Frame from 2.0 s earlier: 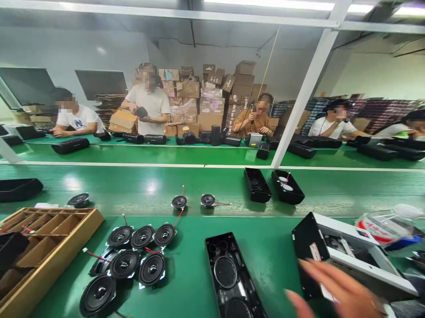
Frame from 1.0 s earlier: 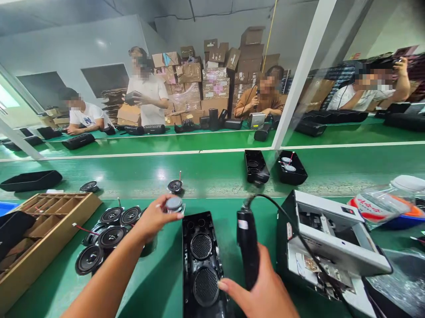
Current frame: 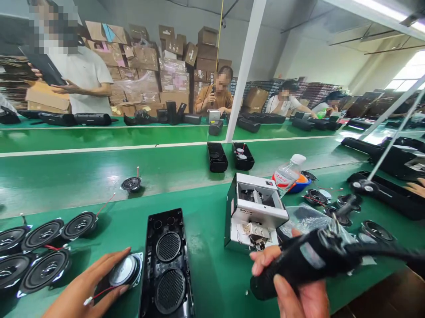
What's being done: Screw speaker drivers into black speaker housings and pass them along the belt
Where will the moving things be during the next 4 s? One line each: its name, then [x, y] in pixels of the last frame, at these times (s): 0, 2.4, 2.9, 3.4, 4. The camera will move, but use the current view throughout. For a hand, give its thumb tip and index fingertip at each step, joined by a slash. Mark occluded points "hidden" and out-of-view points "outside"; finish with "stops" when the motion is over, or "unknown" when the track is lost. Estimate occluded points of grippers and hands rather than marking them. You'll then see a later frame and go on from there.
round speaker driver with red wire: [125, 270] [179, 249] [181, 251] [181, 248] [182, 248]
black electric screwdriver: [305, 261] [295, 225] [215, 197] [206, 200] [207, 200]
left hand: [125, 278]/[129, 253] [173, 263]/[186, 242] [171, 270]/[186, 242] [171, 266]/[186, 239] [171, 262]/[186, 238]
right hand: [284, 269]/[287, 236] [266, 219]/[285, 199] [199, 189]/[223, 165] [193, 197]/[212, 176] [192, 198]/[207, 177]

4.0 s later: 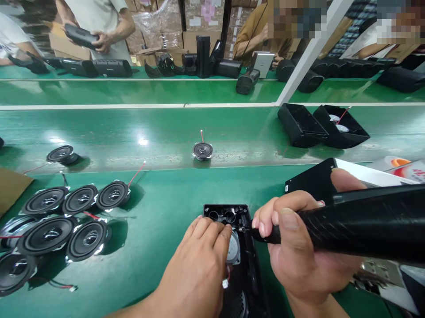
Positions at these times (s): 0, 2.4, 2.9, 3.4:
round speaker driver with red wire: [230, 246] [261, 257] [230, 248] [229, 247]
black electric screwdriver: [345, 228] hidden hidden outside
left hand: [218, 261]/[233, 231] [294, 247]/[301, 221] [225, 254]/[239, 250] [227, 254]/[235, 256]

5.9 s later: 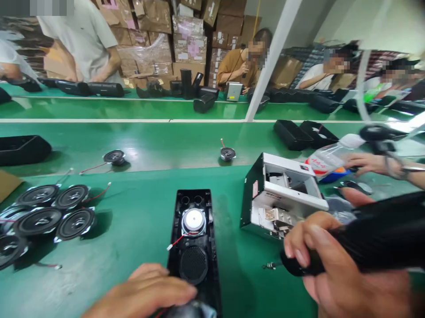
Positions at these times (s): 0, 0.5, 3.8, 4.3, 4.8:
black speaker housing: [194, 247] [194, 247] [194, 247] [204, 223] [187, 245]
round speaker driver with red wire: [194, 221] [194, 221] [194, 221] [203, 209] [201, 236]
round speaker driver with red wire: [164, 243] [194, 264] [207, 257] [204, 257] [200, 256]
black electric screwdriver: [359, 240] [258, 238] [262, 267] [352, 279] hidden
right hand: [309, 218]/[344, 191] [256, 225]/[262, 251] [241, 257]/[247, 285] unknown

